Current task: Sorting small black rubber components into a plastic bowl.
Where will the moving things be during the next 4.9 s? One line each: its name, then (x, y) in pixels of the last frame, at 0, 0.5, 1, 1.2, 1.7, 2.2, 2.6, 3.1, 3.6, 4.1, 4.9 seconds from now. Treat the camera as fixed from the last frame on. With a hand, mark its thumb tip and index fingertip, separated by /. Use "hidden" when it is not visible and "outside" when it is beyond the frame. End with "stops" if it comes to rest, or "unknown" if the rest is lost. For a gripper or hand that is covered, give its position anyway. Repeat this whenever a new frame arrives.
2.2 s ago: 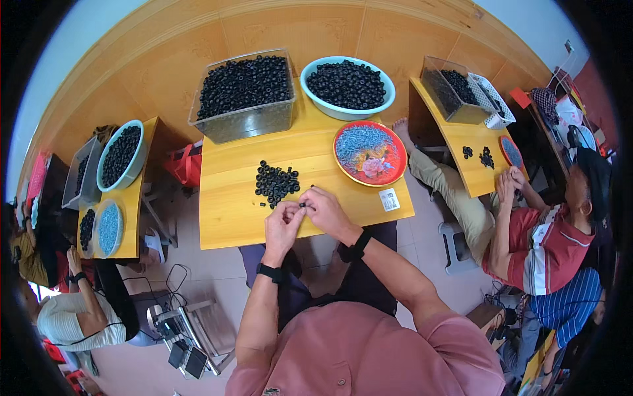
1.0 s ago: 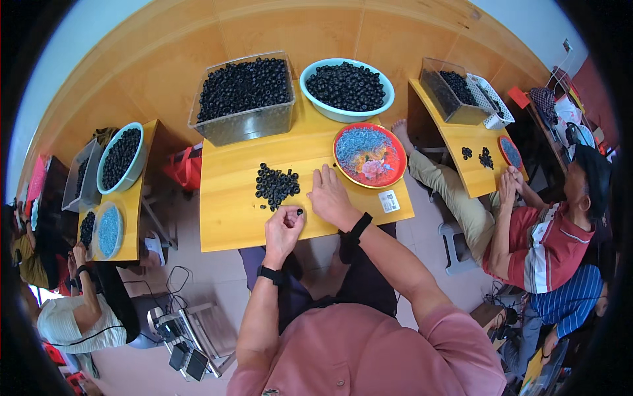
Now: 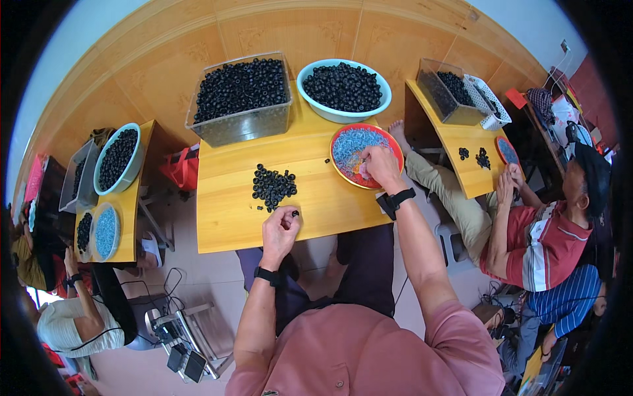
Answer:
right hand: (370, 159)/(365, 156) (371, 158)/(368, 155) (342, 180)/(338, 174) (308, 212)/(306, 206) (297, 216)/(298, 212) (306, 206)/(307, 202) (305, 206)/(306, 205) (302, 212)/(300, 207) (301, 209)/(304, 208) (330, 161)/(328, 157) (315, 190)/(314, 188)

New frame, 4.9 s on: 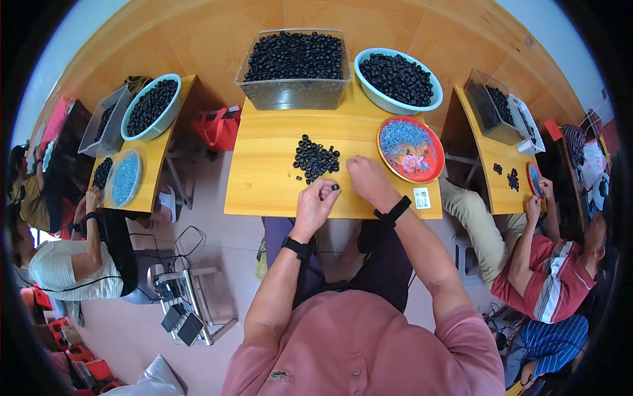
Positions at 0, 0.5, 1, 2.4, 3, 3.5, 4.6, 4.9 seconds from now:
right hand: (354, 172)/(353, 170) (346, 186)/(345, 182) (347, 188)/(346, 183) (349, 190)/(347, 186) (345, 188)/(343, 186) (341, 193)/(336, 187) (333, 191)/(337, 191) (351, 179)/(350, 176)

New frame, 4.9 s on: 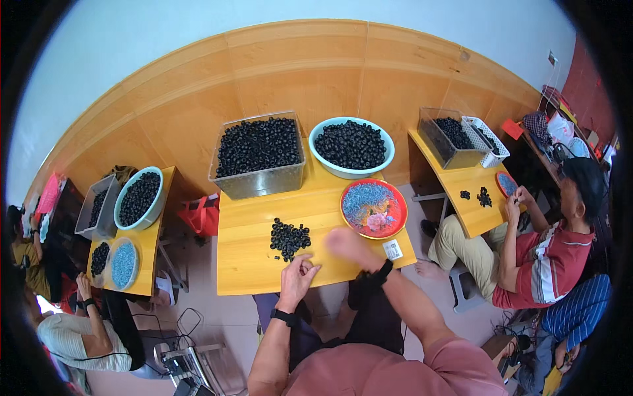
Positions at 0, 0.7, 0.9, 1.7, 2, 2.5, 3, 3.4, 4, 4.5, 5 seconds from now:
black rubber wheel: hidden hidden hidden (306, 239) (306, 241) (318, 265) (335, 253) (326, 264) (327, 261) (322, 264) (320, 263)
left hand: (318, 266)/(311, 257) (338, 319)/(330, 317) (275, 385)/(269, 394) (343, 341)/(345, 338) (306, 286)/(306, 282) (316, 268)/(316, 267) (312, 268)/(311, 265) (324, 269)/(324, 260) stops
right hand: (326, 248)/(325, 245) (330, 251)/(329, 246) (329, 251)/(327, 248) (308, 245)/(306, 234) (308, 245)/(308, 238) (321, 267)/(321, 260) (333, 258)/(335, 253) (329, 264)/(328, 259) (330, 264)/(329, 259) (328, 264)/(325, 262) (327, 266)/(328, 264)

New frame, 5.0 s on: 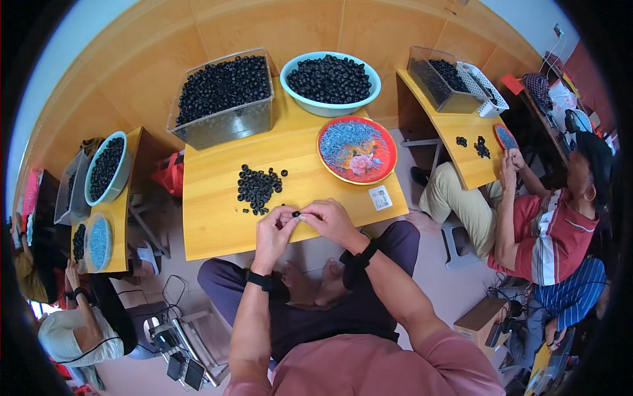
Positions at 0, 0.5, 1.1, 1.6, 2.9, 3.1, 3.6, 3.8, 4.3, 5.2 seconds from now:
right hand: (304, 217)/(304, 215) (384, 151)/(378, 142) (384, 157)/(379, 157) (377, 168)/(370, 168) (346, 181)/(343, 176) (302, 207)/(300, 200) (298, 211)/(297, 206) (298, 213)/(297, 208) (300, 208)/(295, 204) (301, 203)/(301, 201)

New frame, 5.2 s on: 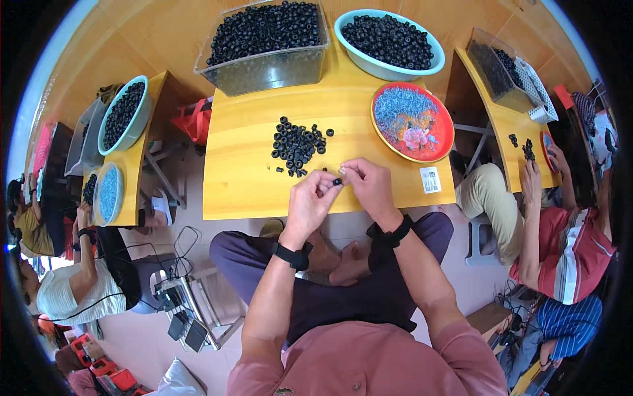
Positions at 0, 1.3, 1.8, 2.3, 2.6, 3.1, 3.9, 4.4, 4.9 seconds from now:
black rubber wheel: (336, 182) (328, 171) (314, 166) (329, 174) (331, 175) (334, 177) stops
small black plug: (324, 169) hidden (329, 170) (336, 173) (342, 170) hidden hidden hidden hidden
left hand: (336, 186)/(332, 180) (333, 177)/(327, 171) (316, 170)/(309, 164) (330, 178)/(326, 171) (332, 179)/(328, 174) (334, 181)/(331, 174) (337, 181)/(334, 176) (334, 178)/(331, 177) (338, 182)/(332, 171)
right hand: (345, 169)/(345, 167) (348, 169)/(348, 163) (329, 172)/(331, 166) (336, 178)/(337, 170) (343, 175)/(343, 168) (345, 179)/(343, 172) (345, 173)/(342, 169) (341, 178)/(335, 170) (344, 177)/(342, 165)

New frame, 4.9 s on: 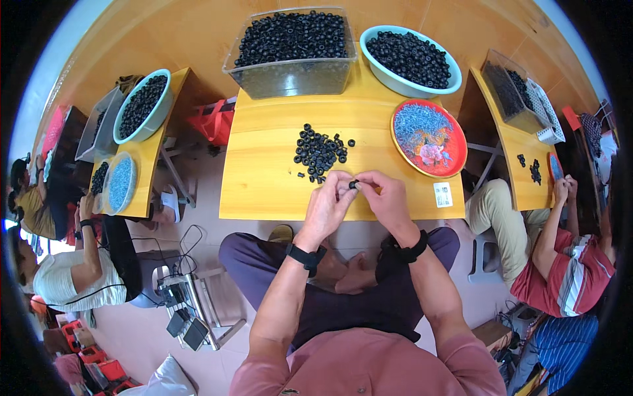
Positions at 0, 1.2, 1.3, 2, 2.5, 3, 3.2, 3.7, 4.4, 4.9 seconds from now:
black rubber wheel: hidden hidden hidden hidden hidden (344, 163) (344, 166) (349, 169) (346, 187) (347, 188)
left hand: (354, 190)/(348, 179) (354, 197)/(350, 183) (353, 195)/(348, 185) (357, 198)/(349, 184) (362, 202)/(343, 212) (359, 199)/(345, 210) (355, 195)/(343, 206) (343, 181)/(338, 170) (347, 192)/(344, 183) (348, 192)/(346, 185)
right hand: (359, 185)/(358, 174) (350, 188)/(357, 182) (348, 188)/(355, 183) (367, 179)/(366, 174) (370, 148)/(367, 141) (350, 166)/(350, 160) (347, 168)/(350, 163) (352, 175)/(355, 168) (414, 161)/(412, 157) (438, 159)/(436, 157)

